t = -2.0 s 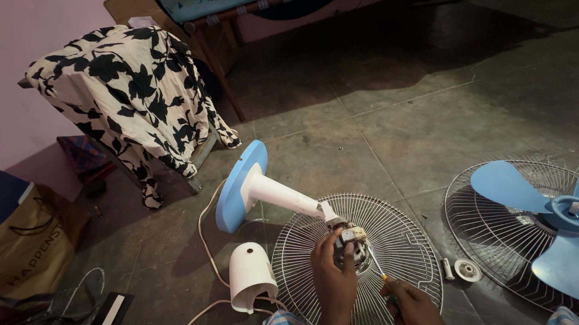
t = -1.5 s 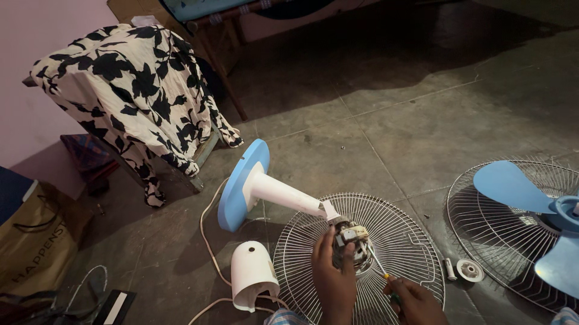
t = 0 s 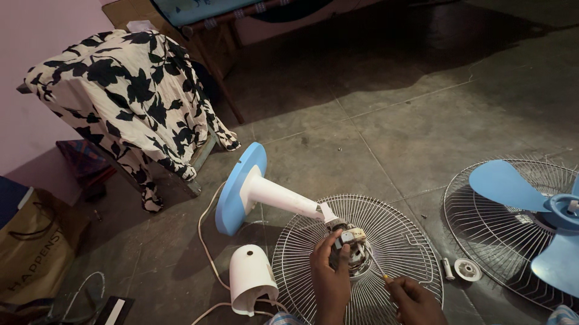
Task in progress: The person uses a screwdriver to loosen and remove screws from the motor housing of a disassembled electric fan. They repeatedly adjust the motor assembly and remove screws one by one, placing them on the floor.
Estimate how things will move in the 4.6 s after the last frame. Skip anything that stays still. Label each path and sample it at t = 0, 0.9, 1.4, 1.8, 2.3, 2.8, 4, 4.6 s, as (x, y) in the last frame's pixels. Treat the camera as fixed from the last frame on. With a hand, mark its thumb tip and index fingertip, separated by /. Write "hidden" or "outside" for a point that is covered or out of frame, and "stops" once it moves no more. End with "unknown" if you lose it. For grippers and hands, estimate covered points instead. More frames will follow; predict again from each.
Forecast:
left hand: (347, 245)/(339, 233) (349, 247)/(337, 232) (376, 263)/(380, 272) (375, 257)/(384, 263) (344, 232)/(348, 225) (345, 238)/(347, 228) (374, 261)/(382, 267) (390, 266)/(389, 277)
right hand: (388, 280)/(387, 289) (377, 275)/(378, 287) (386, 277)/(382, 279) (400, 288)/(380, 297) (396, 286)/(384, 299) (393, 281)/(384, 291) (392, 284)/(387, 280) (389, 293)/(395, 286)

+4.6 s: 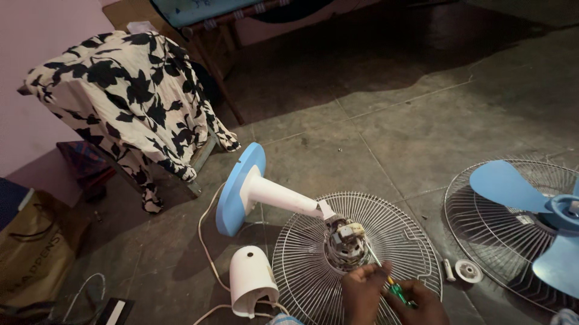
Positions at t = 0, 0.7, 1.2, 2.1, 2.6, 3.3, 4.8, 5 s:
green and yellow screwdriver: (389, 279) (392, 274) (379, 282) (378, 278) (378, 278) (378, 277) (395, 267) (381, 280)
left hand: (384, 265)/(383, 275) (376, 255)/(367, 259) (357, 243)/(351, 229) (350, 243)/(344, 231) (350, 242)/(344, 232) (350, 242)/(342, 230) (349, 247)/(341, 230) (345, 248)/(337, 231)
right hand: (384, 292)/(390, 285) (400, 287)/(394, 282) (386, 303)/(380, 291) (382, 285)/(377, 294) (381, 283)/(376, 293) (381, 282)/(377, 291) (389, 269)/(389, 272) (378, 274)/(385, 288)

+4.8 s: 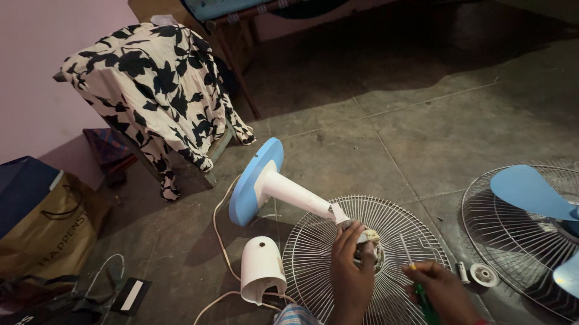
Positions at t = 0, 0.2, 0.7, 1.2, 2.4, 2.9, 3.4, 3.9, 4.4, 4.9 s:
green and yellow screwdriver: (413, 268) (398, 280) (400, 287) (402, 287) (397, 284) (395, 277) (395, 281) (393, 281) (391, 273) (394, 283)
left hand: (368, 244)/(360, 227) (364, 244)/(356, 227) (364, 243)/(355, 226) (364, 243)/(356, 228) (364, 244)/(357, 230) (366, 245)/(355, 228) (345, 253)/(357, 262) (377, 260)/(392, 277) (384, 261)/(385, 270) (384, 261)/(393, 266)
right hand: (407, 270)/(406, 272) (395, 274)/(401, 289) (394, 273)/(395, 285) (395, 272)/(398, 283) (396, 273)/(388, 282) (389, 272)/(393, 277) (389, 270)/(392, 277) (389, 273)/(395, 274) (387, 277)/(396, 278) (402, 283)/(392, 287)

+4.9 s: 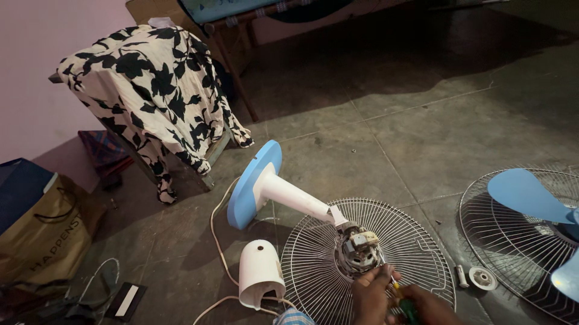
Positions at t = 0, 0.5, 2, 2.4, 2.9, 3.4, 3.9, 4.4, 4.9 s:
green and yellow screwdriver: (396, 286) (400, 286) (397, 287) (404, 289) (370, 283) (375, 280) (385, 286) (389, 282) (392, 277)
left hand: (387, 264)/(396, 270) (396, 265)/(395, 274) (390, 265)/(395, 269) (396, 268)/(394, 266) (375, 277)/(378, 281) (374, 274)/(375, 275) (387, 284)/(384, 285) (393, 279)/(391, 283) (390, 274)/(388, 281)
right hand: (404, 286)/(394, 290) (395, 294)/(394, 291) (398, 290)/(394, 295) (395, 293)/(398, 295) (387, 248)/(392, 245) (379, 253)/(386, 249) (455, 203)/(449, 201) (427, 227)/(431, 225) (422, 202)/(430, 204)

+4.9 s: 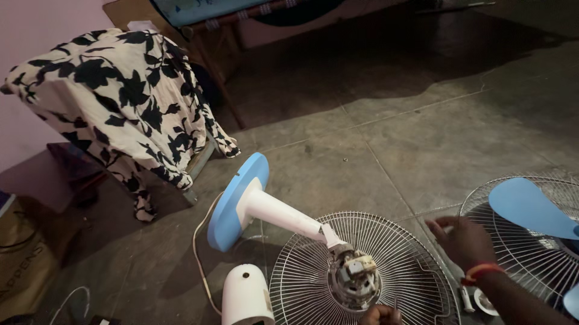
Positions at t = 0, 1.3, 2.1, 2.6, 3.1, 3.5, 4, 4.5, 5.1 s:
green and yellow screwdriver: (396, 311) outside outside outside outside outside outside outside outside
left hand: (394, 308)/(392, 315) (338, 305)/(332, 286) (348, 300)/(342, 287) (349, 300)/(349, 285) stops
right hand: (428, 227)/(437, 227) outside outside outside outside outside outside outside outside

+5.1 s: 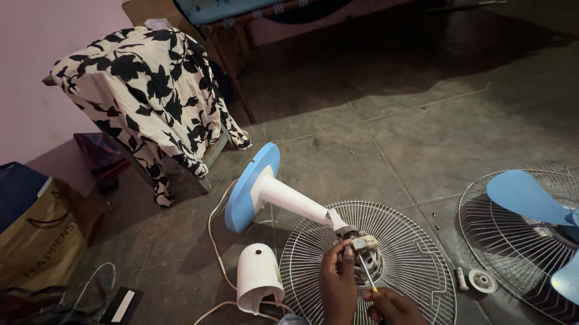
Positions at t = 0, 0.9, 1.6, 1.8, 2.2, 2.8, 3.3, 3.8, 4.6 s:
green and yellow screwdriver: (374, 289) (379, 294) (385, 294) (377, 294) (382, 294) stops
left hand: (348, 250)/(349, 242) (371, 268)/(371, 281) (384, 272)/(379, 285) (374, 269)/(380, 278) (376, 269)/(377, 277) (377, 273)/(380, 280) (373, 276)/(382, 278) (376, 272)/(381, 279) (378, 273)/(385, 280)
right hand: (377, 294)/(369, 298) (383, 301)/(380, 292) (392, 302)/(387, 296) (384, 302)/(380, 296) (396, 302)/(386, 296) (387, 310)/(392, 309) (385, 312)/(383, 306) (395, 304)/(390, 300) (384, 313)/(385, 301)

